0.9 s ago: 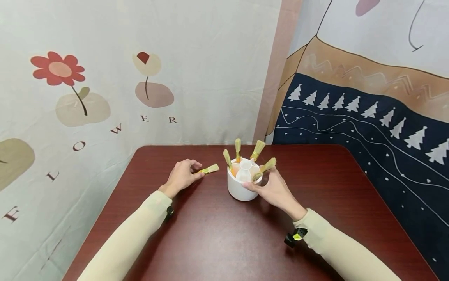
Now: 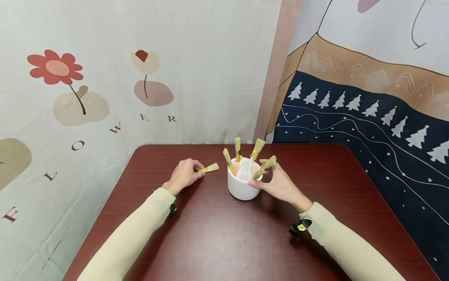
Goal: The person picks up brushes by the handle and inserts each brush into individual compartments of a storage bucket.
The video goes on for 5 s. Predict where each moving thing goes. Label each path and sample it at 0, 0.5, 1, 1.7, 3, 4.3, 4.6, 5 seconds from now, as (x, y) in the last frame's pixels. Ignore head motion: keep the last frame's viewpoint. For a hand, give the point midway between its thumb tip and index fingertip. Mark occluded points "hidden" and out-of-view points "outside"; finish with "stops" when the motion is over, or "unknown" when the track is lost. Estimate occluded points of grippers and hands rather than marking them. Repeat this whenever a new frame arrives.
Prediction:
paintbrush with orange handle: (204, 170) (204, 170) (202, 169) (200, 166) (202, 155) (213, 155) (216, 154) (219, 154)
left hand: (197, 172) (196, 172) (195, 171) (193, 168) (196, 156) (207, 153) (209, 152) (212, 153)

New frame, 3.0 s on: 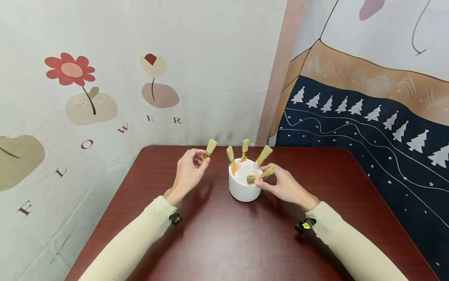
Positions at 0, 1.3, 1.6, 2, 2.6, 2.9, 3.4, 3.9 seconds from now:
paintbrush with orange handle: (206, 155) (218, 155) (220, 154) (223, 154) (229, 160) (230, 162) (232, 165) (233, 167)
left hand: (201, 156) (211, 153) (214, 152) (217, 153) (223, 160) (225, 162) (227, 167) (226, 169)

